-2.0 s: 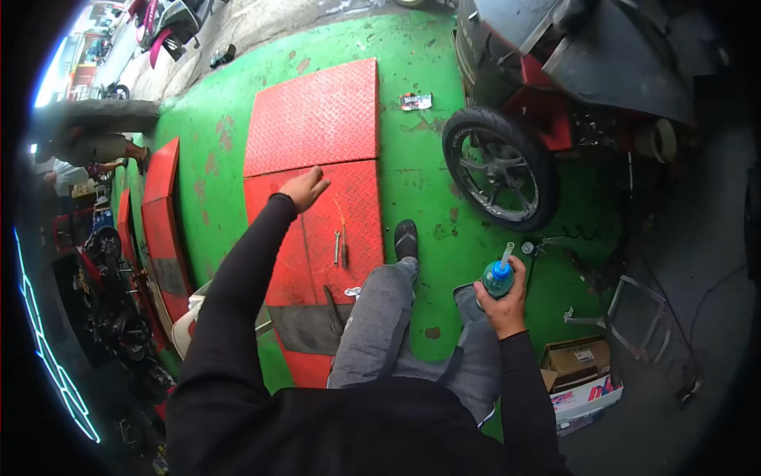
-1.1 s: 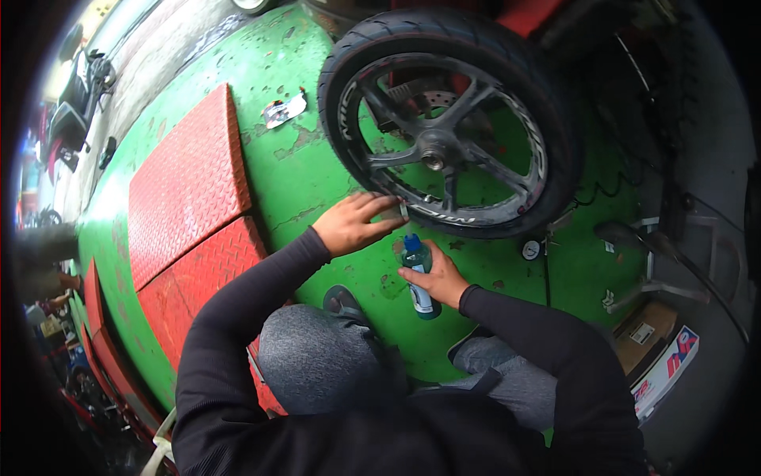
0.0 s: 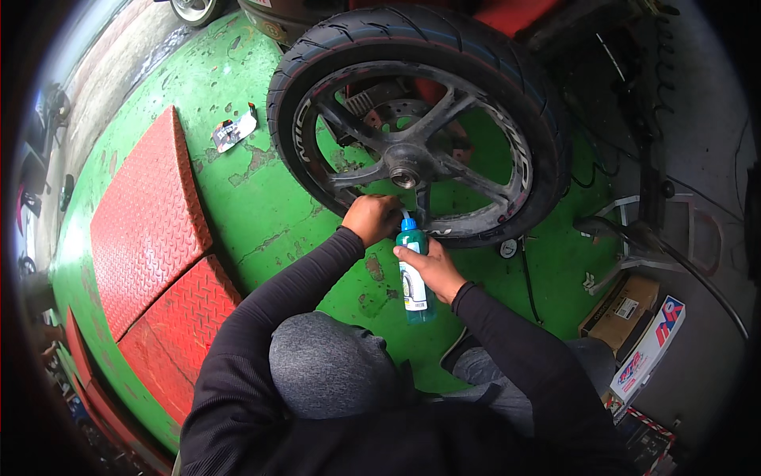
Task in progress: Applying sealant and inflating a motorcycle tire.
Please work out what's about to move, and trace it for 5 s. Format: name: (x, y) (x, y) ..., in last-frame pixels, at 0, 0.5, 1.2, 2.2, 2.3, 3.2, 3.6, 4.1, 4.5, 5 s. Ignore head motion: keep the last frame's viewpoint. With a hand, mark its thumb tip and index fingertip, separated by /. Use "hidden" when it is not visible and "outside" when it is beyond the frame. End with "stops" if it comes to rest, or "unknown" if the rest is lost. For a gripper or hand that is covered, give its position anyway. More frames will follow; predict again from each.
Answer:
tire sealant bottle with blue cap: (414, 273) (447, 255) (447, 222) (453, 229) (454, 230) (450, 229) (450, 230) (449, 230) (451, 228) (451, 221)
left hand: (396, 215)/(399, 206) (377, 220)/(376, 204) (412, 218)/(434, 223) (430, 199)/(443, 203) (431, 198)/(445, 203) (426, 201)/(444, 203) (426, 202)/(445, 206) (423, 203)/(448, 203) (427, 198)/(443, 200) (432, 195)/(446, 201)
right hand: (398, 250)/(403, 247) (435, 269)/(445, 263) (443, 239)/(461, 218) (449, 250)/(467, 229) (451, 249)/(469, 228) (446, 251)/(465, 231) (447, 252)/(467, 232) (443, 252)/(464, 234) (447, 248)/(459, 223) (464, 242)/(459, 195)

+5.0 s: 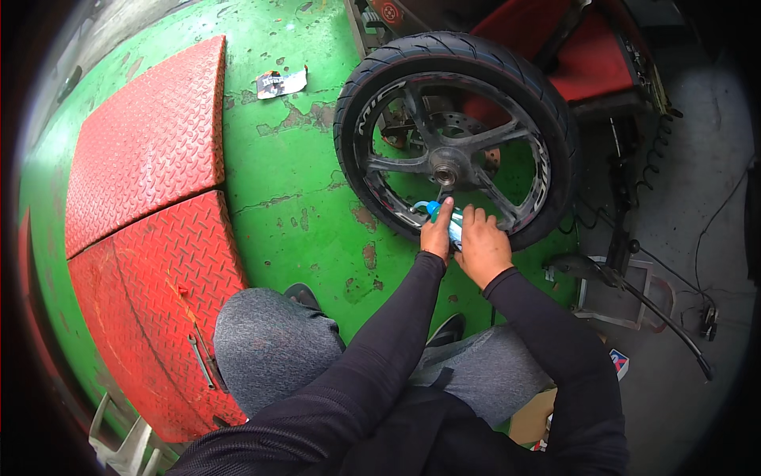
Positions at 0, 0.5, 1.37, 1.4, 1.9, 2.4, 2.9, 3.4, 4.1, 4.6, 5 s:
right hand: (465, 249)/(474, 207) (467, 254)/(473, 224) (459, 252)/(477, 231) (459, 252)/(476, 232) (460, 252)/(473, 233) (459, 252)/(470, 233) (458, 251)/(467, 231) (456, 252)/(466, 231) (466, 244)/(468, 202) (469, 242)/(473, 203) (463, 243)/(471, 217)

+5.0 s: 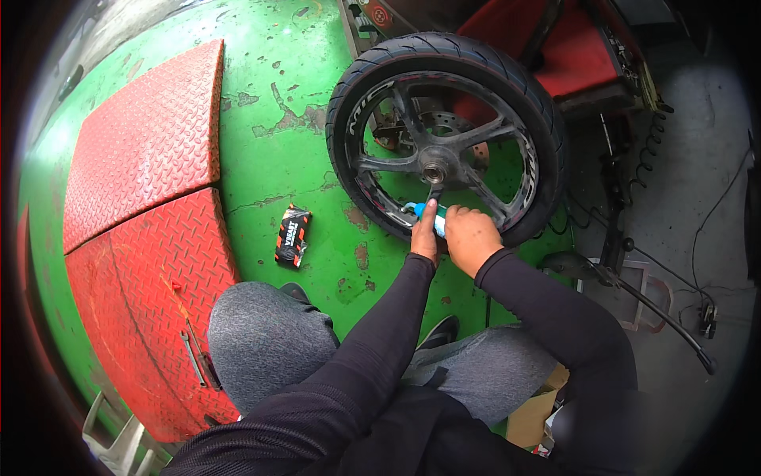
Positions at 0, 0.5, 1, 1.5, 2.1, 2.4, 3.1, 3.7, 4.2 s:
right hand: (455, 242)/(462, 216) (447, 255)/(471, 235) (451, 251)/(470, 235) (451, 250)/(467, 229) (451, 249)/(465, 228) (449, 247)/(462, 226) (445, 251)/(455, 212) (458, 240)/(466, 206) (449, 246)/(472, 218)

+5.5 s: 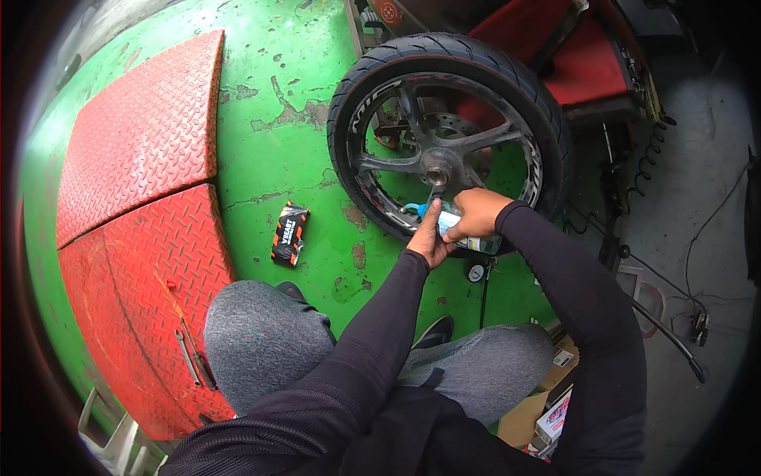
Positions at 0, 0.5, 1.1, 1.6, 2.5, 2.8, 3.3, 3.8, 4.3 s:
tire sealant bottle with blue cap: (457, 227) (450, 236) (388, 241) (362, 242) (384, 237) (326, 184) outside outside outside
left hand: (433, 198)/(454, 209) (437, 211)/(448, 219) (417, 243)/(395, 216) (405, 239)/(389, 210) (412, 240)/(392, 212) (310, 189)/(293, 177) (237, 72)/(227, 45) (272, 190)/(270, 176) (350, 267)/(341, 250)
right hand: (452, 236)/(469, 225) (446, 253)/(462, 236) (422, 274)/(429, 263) (392, 212)/(397, 207) (394, 200)/(403, 206) (426, 242)/(446, 241) (460, 284)/(471, 280) (491, 293)/(496, 273) (495, 266)/(494, 256)

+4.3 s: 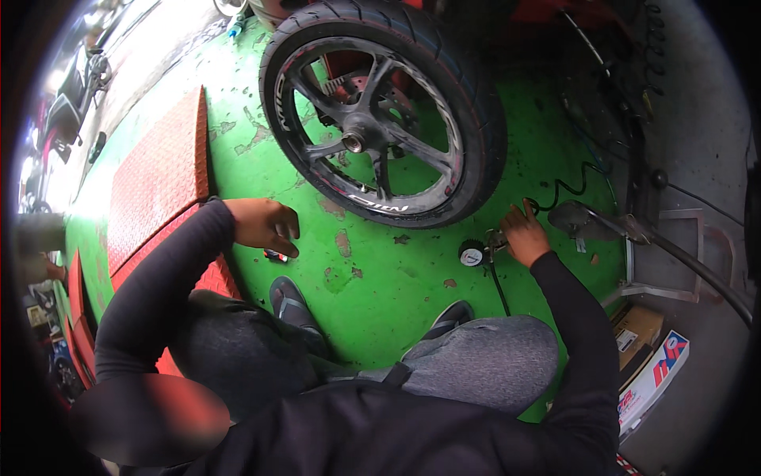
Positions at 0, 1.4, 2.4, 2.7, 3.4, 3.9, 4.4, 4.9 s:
tire inflator with pressure gauge: (480, 251) hidden (483, 236) stops
small valve core tool: hidden hidden (315, 61) (308, 63) (321, 55) (309, 65) (318, 153) (352, 181)
tiny metal valve core: hidden hidden hidden hidden outside (322, 65) (373, 181) (374, 187)
left hand: (292, 251)/(292, 237) outside (312, 68)/(320, 56) (307, 70)/(314, 58) (315, 66)/(322, 55) (309, 76)/(317, 65) (315, 153)/(324, 148) (349, 184)/(355, 179)
right hand: (514, 236)/(510, 225) (463, 255)/(463, 223) outside outside outside (325, 62)/(335, 65) (372, 184)/(376, 185) (378, 183)/(381, 183)

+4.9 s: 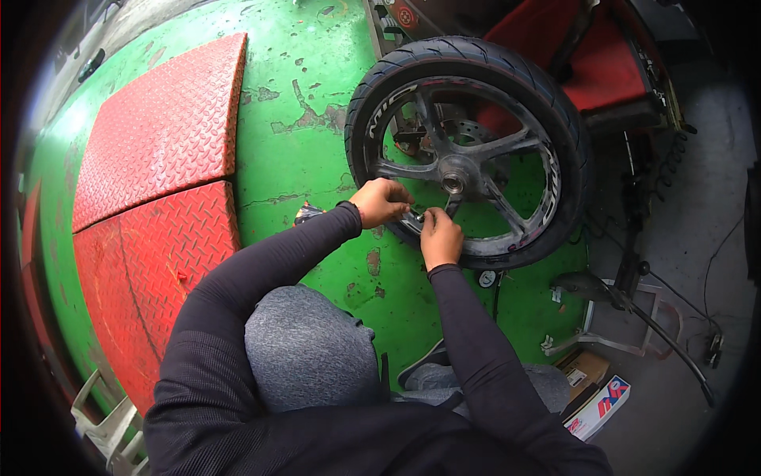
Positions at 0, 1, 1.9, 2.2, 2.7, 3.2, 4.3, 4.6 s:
small valve core tool: (408, 206) (425, 214) (438, 214) (435, 212) (435, 216) (434, 214) stops
left hand: (407, 208)/(410, 205) (424, 218)/(429, 209) (431, 221)/(432, 206) (427, 223)/(432, 199) (426, 222)/(431, 198) (431, 217)/(433, 198) (428, 219)/(432, 191) (428, 217)/(431, 192)
right hand: (429, 214)/(429, 213) (432, 219)/(436, 205) (437, 216)/(443, 218) (437, 215)/(438, 219) (442, 213)/(446, 218) (442, 212)/(447, 218) (432, 217)/(441, 214) (432, 216)/(440, 215)

